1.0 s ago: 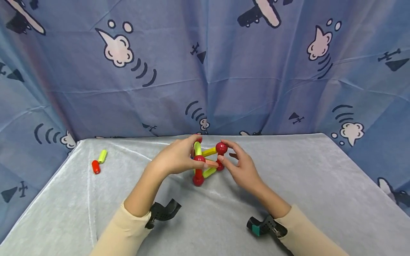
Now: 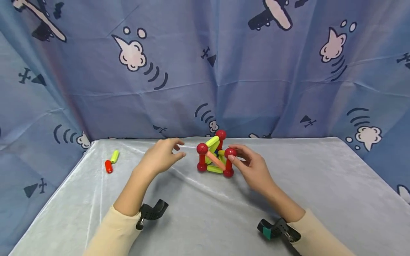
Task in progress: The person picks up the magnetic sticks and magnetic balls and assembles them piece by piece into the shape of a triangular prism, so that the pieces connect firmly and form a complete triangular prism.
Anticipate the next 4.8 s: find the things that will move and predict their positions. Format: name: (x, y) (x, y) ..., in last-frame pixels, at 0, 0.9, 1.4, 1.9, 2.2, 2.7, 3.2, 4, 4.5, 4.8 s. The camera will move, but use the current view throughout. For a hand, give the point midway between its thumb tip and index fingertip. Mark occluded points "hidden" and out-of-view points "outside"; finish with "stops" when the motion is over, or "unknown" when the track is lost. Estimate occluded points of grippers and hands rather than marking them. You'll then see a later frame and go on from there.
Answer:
short lime green magnetic stick: (115, 156) (120, 154) (132, 154) (164, 135) (195, 142) (218, 146) (218, 152) (209, 151) (208, 148) (208, 141)
left hand: (191, 149) (128, 154) (141, 154) (171, 137) (202, 143) (225, 147) (225, 153) (211, 142) (222, 150) (214, 149)
right hand: (234, 151) (234, 152) (235, 152) (234, 152) (235, 151) (235, 151) (236, 151) (226, 160) (239, 150) (235, 152)

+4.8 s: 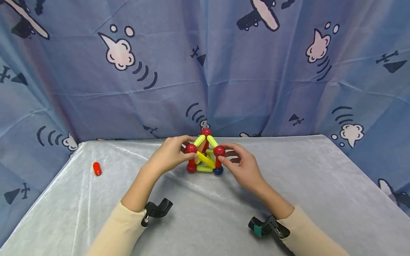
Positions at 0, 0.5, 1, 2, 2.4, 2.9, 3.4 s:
short red magnetic stick: (97, 169) (97, 169) (97, 169) (141, 147) (162, 136) (203, 144) (205, 151)
left hand: (205, 148) (186, 151) (101, 166) unknown

